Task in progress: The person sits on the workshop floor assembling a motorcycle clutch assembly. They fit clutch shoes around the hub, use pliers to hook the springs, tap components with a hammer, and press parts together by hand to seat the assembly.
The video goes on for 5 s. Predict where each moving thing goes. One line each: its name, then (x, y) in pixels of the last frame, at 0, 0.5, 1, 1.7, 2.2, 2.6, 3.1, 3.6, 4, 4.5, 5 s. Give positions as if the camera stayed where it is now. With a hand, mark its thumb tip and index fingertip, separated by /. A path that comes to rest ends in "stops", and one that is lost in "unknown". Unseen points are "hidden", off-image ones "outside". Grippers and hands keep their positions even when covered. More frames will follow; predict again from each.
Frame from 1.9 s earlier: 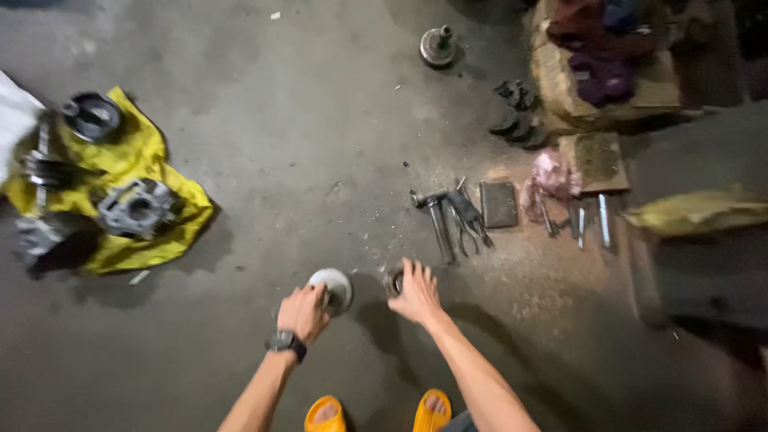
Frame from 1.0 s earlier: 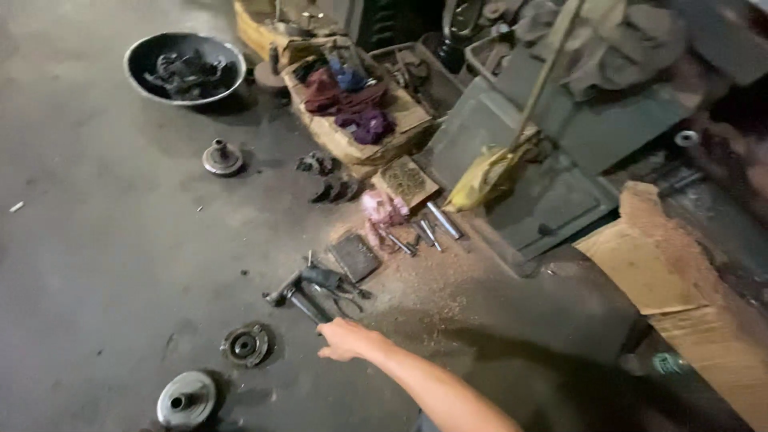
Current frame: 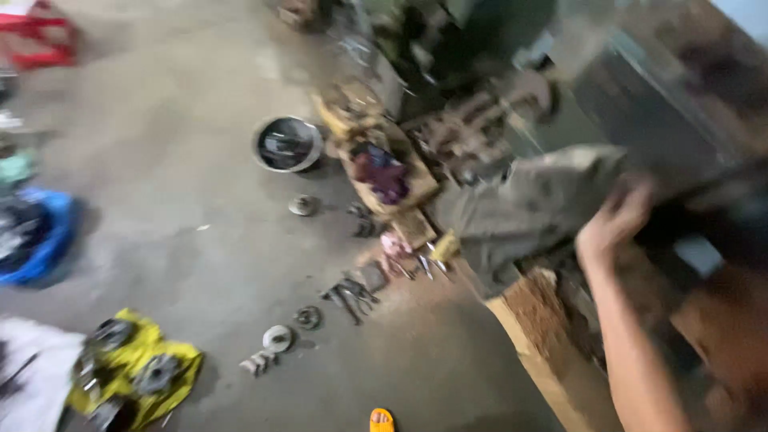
silver clutch drum: (277, 338) (277, 338) (277, 338) (277, 338) (277, 338) (277, 338) (277, 338) (270, 316) stops
dark round clutch hub: (307, 317) (307, 317) (307, 317) (307, 317) (307, 317) (307, 317) (307, 317) (308, 308) (302, 320) (300, 321) (305, 334)
grey-green cloth: (534, 210) (374, 385) outside (303, 414) (340, 402) (324, 386) (327, 392) stops
pale curved clutch shoe: (248, 366) (248, 366) (248, 366) (248, 366) (248, 366) (248, 366) (248, 366) (248, 366) (252, 351) (242, 349) (242, 349)
pale curved clutch shoe: (268, 356) (268, 356) (268, 356) (268, 356) (268, 356) (268, 356) (268, 356) (269, 348) (270, 341) (253, 333) (253, 333)
black-handled prying tool: (352, 287) (352, 287) (352, 287) (352, 287) (352, 287) (352, 287) (352, 287) (352, 287) (352, 287) (343, 276) (316, 326)
left hand: (321, 424)/(306, 411) outside/(372, 403) outside outside (314, 431)/(309, 417) (289, 414)/(281, 403) (282, 354)/(276, 344) (276, 320)/(263, 314) (277, 354)/(268, 339) (300, 335)/(291, 318) (313, 341)/(294, 330)
right hand: (613, 180)/(624, 170) (404, 379)/(399, 373) outside/(351, 418) (355, 356)/(359, 351) (363, 382)/(357, 372) (351, 355)/(348, 343) (311, 339)/(308, 333) (306, 321)/(304, 297) (328, 293)/(330, 285) (341, 282)/(345, 271) (313, 329)/(306, 319)

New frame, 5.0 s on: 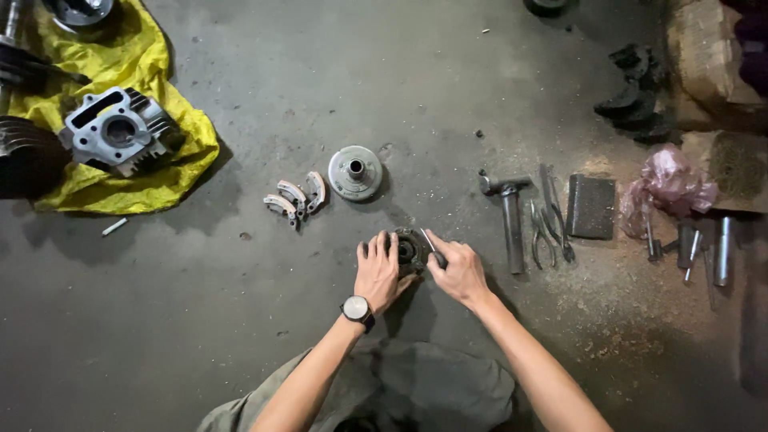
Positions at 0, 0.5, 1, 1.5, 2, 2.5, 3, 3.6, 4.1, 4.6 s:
dark round clutch hub: (404, 252) (402, 252) (405, 250) (402, 249) (412, 252) (420, 251) (413, 252) (408, 251) stops
black-handled prying tool: (438, 254) (428, 257) (425, 244) (417, 243) (446, 244) hidden hidden (450, 246) (424, 245) (446, 236)
left hand: (413, 276)/(391, 232) (369, 378)/(362, 379) (399, 234)/(401, 225) (403, 241)/(397, 235) (397, 247)/(404, 231) (411, 241)/(404, 235) (397, 237)/(404, 204) (408, 279)/(392, 226) (405, 279)/(391, 227) (411, 255)/(397, 230)
right hand: (430, 256)/(428, 230) (419, 257)/(416, 237) (421, 249)/(415, 236) (421, 249)/(419, 243) (437, 233)/(436, 235) (438, 240)/(440, 231) (440, 241)/(440, 236) (442, 245)/(441, 234) (421, 249)/(419, 238) (430, 247)/(415, 234)

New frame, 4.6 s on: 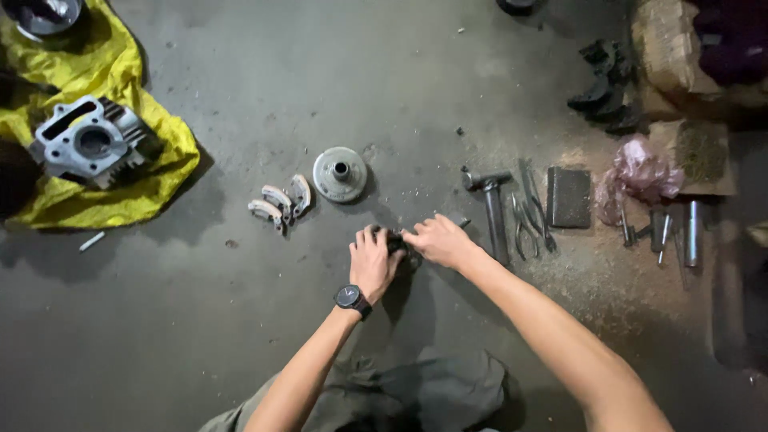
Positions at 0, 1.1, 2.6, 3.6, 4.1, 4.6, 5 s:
black-handled prying tool: (434, 233) hidden hidden (439, 236) (414, 239) (426, 228) (439, 236)
left hand: (401, 254)/(386, 231) (388, 243)/(393, 229) (402, 215)/(396, 209) (398, 275)/(403, 216) (398, 275)/(377, 224) (397, 251)/(380, 229) (388, 233)/(384, 227)
right hand: (420, 245)/(404, 233) (419, 229)/(420, 228) (431, 233)/(428, 220) (430, 235)/(434, 226) (405, 242)/(403, 233) stops

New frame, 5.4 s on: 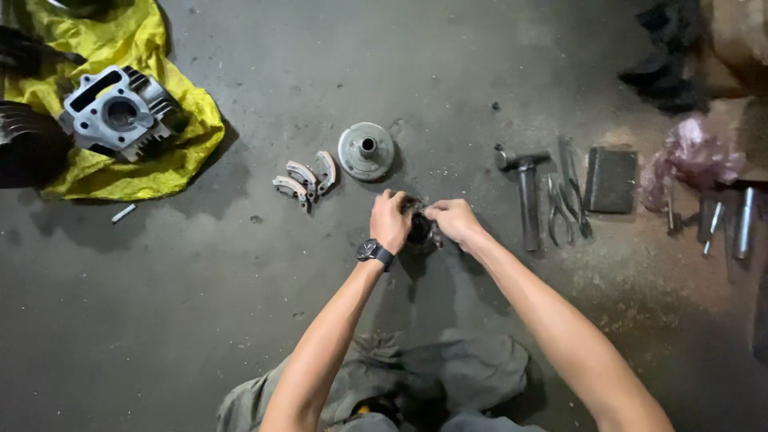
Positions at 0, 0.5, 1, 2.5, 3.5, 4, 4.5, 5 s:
dark round clutch hub: (418, 226) (421, 230) (419, 230) (405, 237) (399, 232) (395, 236) stops
black-handled prying tool: (480, 229) (496, 239) (504, 251) stops
metal hammer: (528, 192) (528, 192) (526, 183) (488, 211) (417, 256) (408, 256) (406, 252) (461, 217)
left hand: (408, 210)/(408, 198) (413, 216)/(413, 208) (401, 204)/(394, 184) (418, 224)/(402, 204) (416, 259)/(377, 206) (413, 264)/(378, 211) (406, 263)/(377, 212) (391, 231)/(384, 205)
right hand: (428, 210)/(425, 209) (473, 230)/(490, 210) (513, 201)/(537, 189) (481, 224)/(493, 203) (416, 264)/(421, 234) (413, 267)/(414, 236) (413, 268)/(414, 236) (458, 230)/(465, 205)

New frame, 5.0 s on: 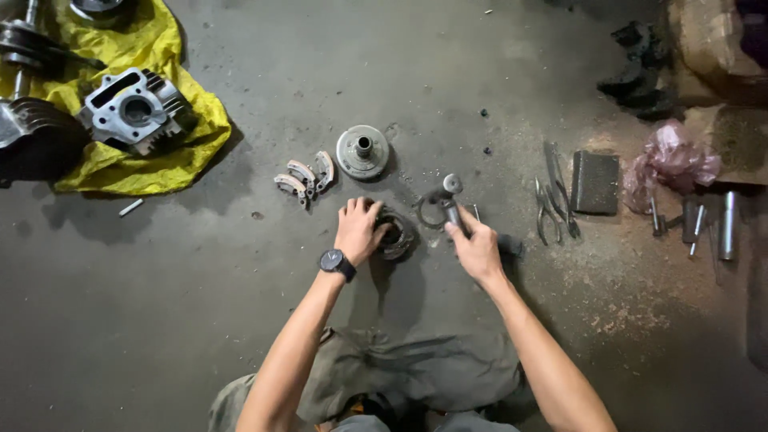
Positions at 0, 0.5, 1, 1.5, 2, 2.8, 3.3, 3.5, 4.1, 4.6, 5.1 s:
dark round clutch hub: (391, 235) (388, 239) (390, 237) (399, 232) (389, 260) stops
metal hammer: (452, 209) (486, 197) (477, 202) (412, 235) (501, 193) (526, 198) stops
worn spring-linked clutch shoes: hidden hidden hidden hidden (384, 223) (386, 222) (392, 225) (392, 219) (401, 225) (400, 217) (401, 212)
left hand: (387, 226)/(380, 201) (437, 193)/(441, 181) (402, 272)/(369, 213) (412, 251)/(387, 201) (379, 251)/(350, 211) (372, 218)/(368, 212) (380, 221)/(379, 218) (381, 220)/(375, 212) (376, 231)/(399, 201) (395, 225)/(394, 214) (395, 212)/(397, 207)
right hand: (450, 223)/(457, 199) (482, 211)/(494, 194) (472, 220)/(479, 200) (416, 251)/(419, 223) (496, 208)/(509, 183) (429, 229)/(428, 216) (413, 227)/(399, 230) (401, 224)/(396, 219) (402, 233)/(405, 222) (410, 214)/(404, 213) (420, 214)/(405, 217)

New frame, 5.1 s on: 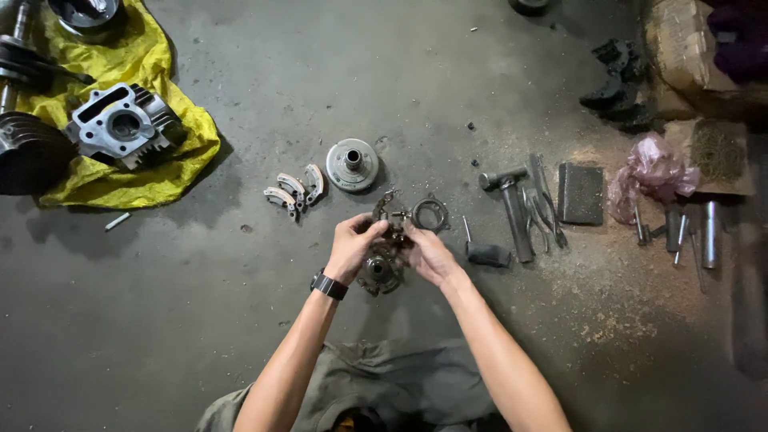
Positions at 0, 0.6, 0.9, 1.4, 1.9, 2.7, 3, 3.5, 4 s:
worn spring-linked clutch shoes: (390, 223) (391, 229) (401, 225) (391, 221) (360, 224) (361, 230) (364, 230) (362, 230) (355, 233)
left hand: (383, 223)/(385, 218) (373, 233)/(369, 216) (388, 236)/(396, 215) (387, 226)/(391, 222) (352, 231)/(347, 213) (354, 240)/(355, 228) (357, 248)/(359, 233) (359, 251)/(362, 237) (345, 248)/(349, 236)
right hand: (408, 225)/(394, 228) (395, 241)/(400, 232) (403, 233)/(404, 217) (420, 222)/(413, 220) (431, 220)/(427, 222) (420, 236)/(418, 233) (430, 220)/(428, 212) (451, 202)/(451, 196) (548, 189)/(551, 187)

